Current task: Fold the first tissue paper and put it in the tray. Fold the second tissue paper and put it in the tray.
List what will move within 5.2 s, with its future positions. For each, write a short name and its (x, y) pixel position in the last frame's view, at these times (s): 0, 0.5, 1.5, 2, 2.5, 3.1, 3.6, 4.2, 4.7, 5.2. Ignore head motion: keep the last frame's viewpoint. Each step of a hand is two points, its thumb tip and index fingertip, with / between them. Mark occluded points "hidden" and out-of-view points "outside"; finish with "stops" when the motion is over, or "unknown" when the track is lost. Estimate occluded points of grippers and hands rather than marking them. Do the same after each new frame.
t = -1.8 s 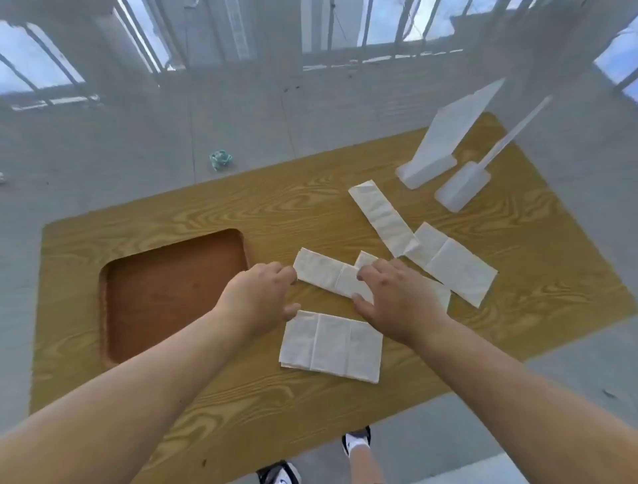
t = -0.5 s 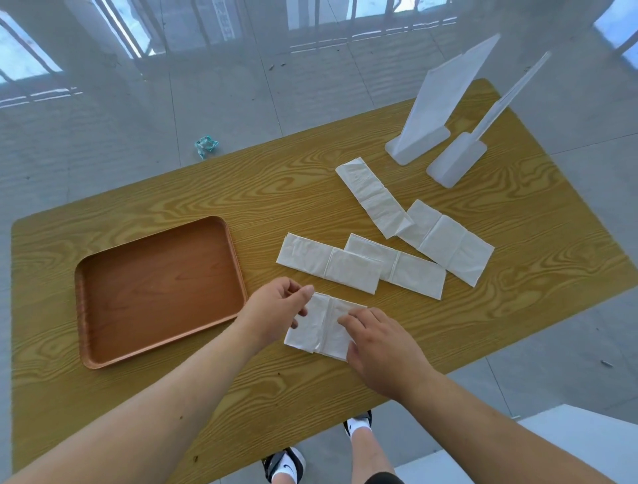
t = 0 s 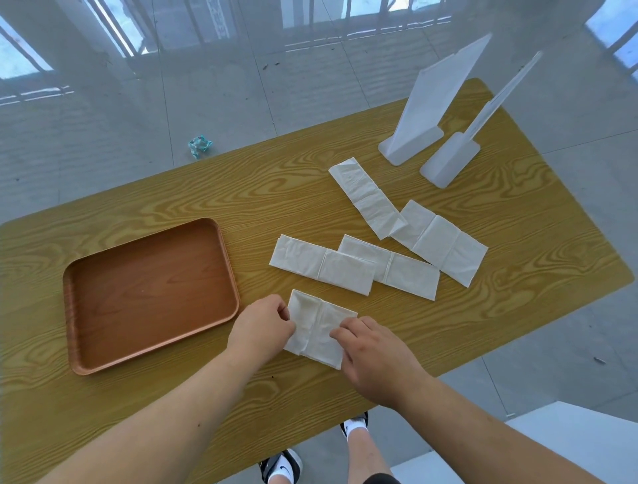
white tissue paper: (319, 329) (335, 331) (240, 295) (174, 289) (176, 292) (163, 294) (153, 295) stops
white tissue paper: (322, 264) (322, 264) (322, 264) (322, 264) (322, 264) (316, 262) (309, 290) (305, 292) (322, 287) (325, 290)
left hand: (286, 321)/(284, 321) (327, 322)/(307, 314) (209, 299)/(209, 294) (134, 289)/(122, 307) (135, 293)/(117, 303) (225, 276)/(220, 260) (286, 296)/(276, 263) (275, 295)/(259, 289) (304, 249)/(295, 273) (315, 286)/(304, 275)
right hand: (343, 351)/(329, 329) (363, 333)/(358, 330) (243, 292)/(240, 293) (179, 286)/(189, 295) (190, 281)/(208, 290) (323, 300)/(321, 277) (340, 317)/(331, 287) (350, 308)/(338, 281) (350, 314)/(342, 301) (359, 314)/(345, 293)

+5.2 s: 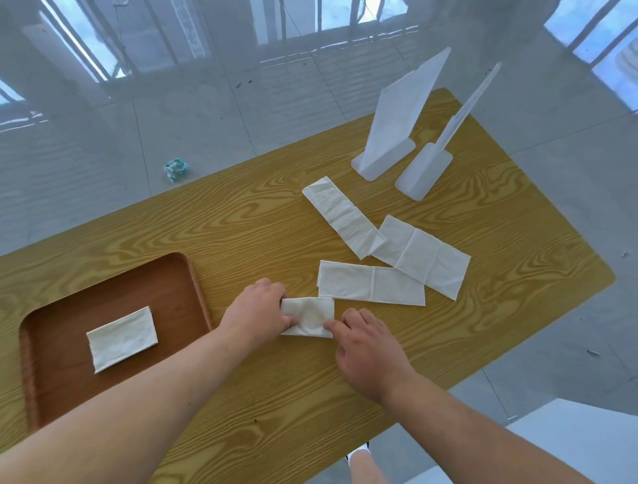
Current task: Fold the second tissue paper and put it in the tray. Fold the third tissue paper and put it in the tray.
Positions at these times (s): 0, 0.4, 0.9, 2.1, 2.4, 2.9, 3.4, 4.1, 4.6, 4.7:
white tissue paper: (307, 316) (301, 301) (192, 313) (132, 336) (124, 339) stops
white tissue paper: (372, 283) (372, 283) (372, 283) (372, 283) (372, 283) (365, 284) (287, 311) (289, 307) (310, 308) (310, 307)
left hand: (295, 316)/(283, 305) (286, 310)/(279, 302) (155, 317)/(154, 327) (93, 348)/(80, 364) (189, 317)/(181, 317) (309, 317)/(310, 283) (255, 325)/(257, 299) (267, 292)/(259, 294) (301, 308)/(281, 282) (301, 307)/(286, 287)
right hand: (341, 343)/(326, 321) (309, 303)/(309, 297) (201, 309)/(206, 322) (143, 321)/(154, 332) (237, 307)/(245, 288) (345, 313)/(351, 288) (285, 342)/(273, 313) (310, 335)/(294, 308) (352, 324)/(346, 307) (348, 322)/(340, 305)

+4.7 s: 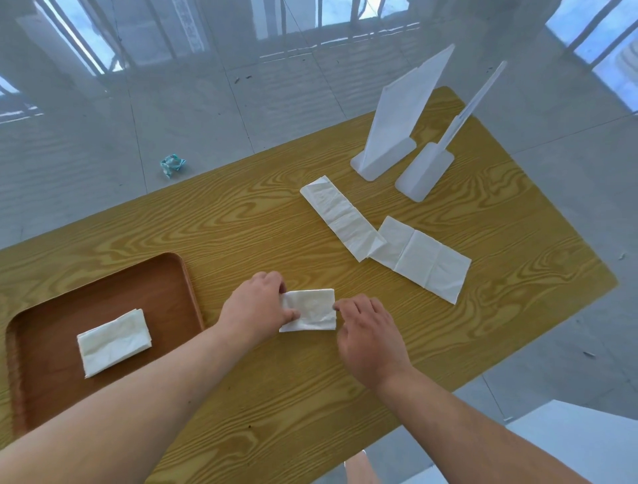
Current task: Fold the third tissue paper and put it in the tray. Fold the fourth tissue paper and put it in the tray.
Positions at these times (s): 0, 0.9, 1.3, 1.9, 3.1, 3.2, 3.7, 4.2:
white tissue paper: (307, 310) (231, 303) (167, 321) (146, 332) (122, 338) stops
white tissue paper: (342, 219) (342, 219) (342, 219) (342, 219) (315, 239) (298, 264) (290, 313) (298, 311)
left hand: (298, 309)/(283, 289) (198, 308)/(195, 316) (112, 334)/(111, 348) (89, 345)/(80, 367) (256, 305)/(254, 286) (262, 306)/(259, 278) (261, 319)/(249, 310) (280, 273)/(278, 279)
right hand: (346, 326)/(337, 308) (234, 305)/(229, 312) (164, 323)/(176, 334) (133, 326)/(145, 336) (307, 293)/(310, 264) (303, 316)/(300, 289) (318, 347)/(301, 317) (316, 343)/(308, 323)

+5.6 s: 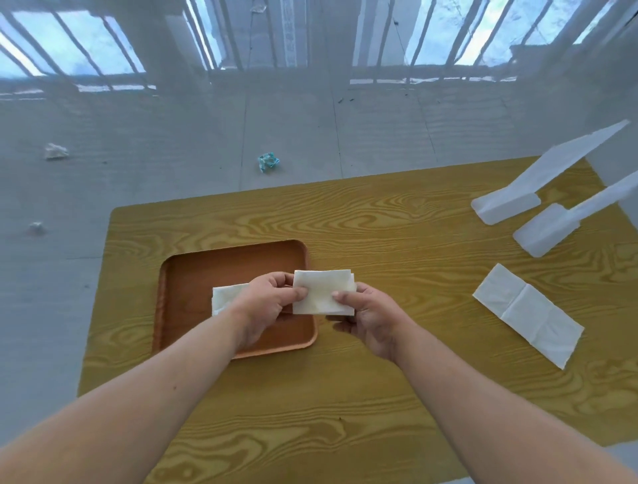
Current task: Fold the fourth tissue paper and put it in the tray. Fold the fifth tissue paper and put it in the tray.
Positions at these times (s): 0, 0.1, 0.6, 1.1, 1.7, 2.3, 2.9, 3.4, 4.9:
white tissue paper: (323, 291) (301, 294) (235, 302) (235, 302) (244, 305) stops
white tissue paper: (528, 314) (528, 314) (528, 314) (528, 314) (528, 314) (432, 310) (381, 318) (386, 310) (407, 323)
left hand: (308, 293)/(308, 288) (287, 292)/(287, 291) (219, 298)/(213, 313) (217, 301)/(203, 314) (362, 307)/(358, 310) (397, 317)/(389, 281) (357, 324)/(346, 282) (356, 296)/(348, 300) (419, 307)/(406, 310)
right hand: (332, 296)/(330, 291) (310, 300)/(307, 294) (259, 300)/(267, 309) (256, 300)/(271, 312) (422, 301)/(429, 277) (406, 349)/(402, 313) (397, 351)/(384, 315) (399, 357)/(389, 323) (426, 358)/(416, 339)

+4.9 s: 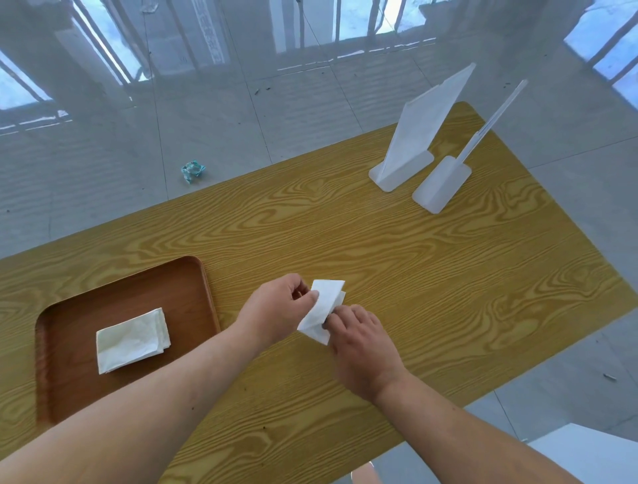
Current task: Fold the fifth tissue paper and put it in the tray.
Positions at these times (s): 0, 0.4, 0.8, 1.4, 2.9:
white tissue paper: (322, 310) (328, 301) (331, 303) (307, 326) (167, 319)
left hand: (317, 294)/(307, 301) (314, 319)/(296, 303) (316, 307)/(298, 304) (305, 329)/(305, 276) (135, 327)/(134, 330)
right hand: (336, 343)/(326, 326) (347, 327)/(332, 303) (348, 326)/(335, 311) (317, 316)/(327, 284) (170, 317)/(173, 322)

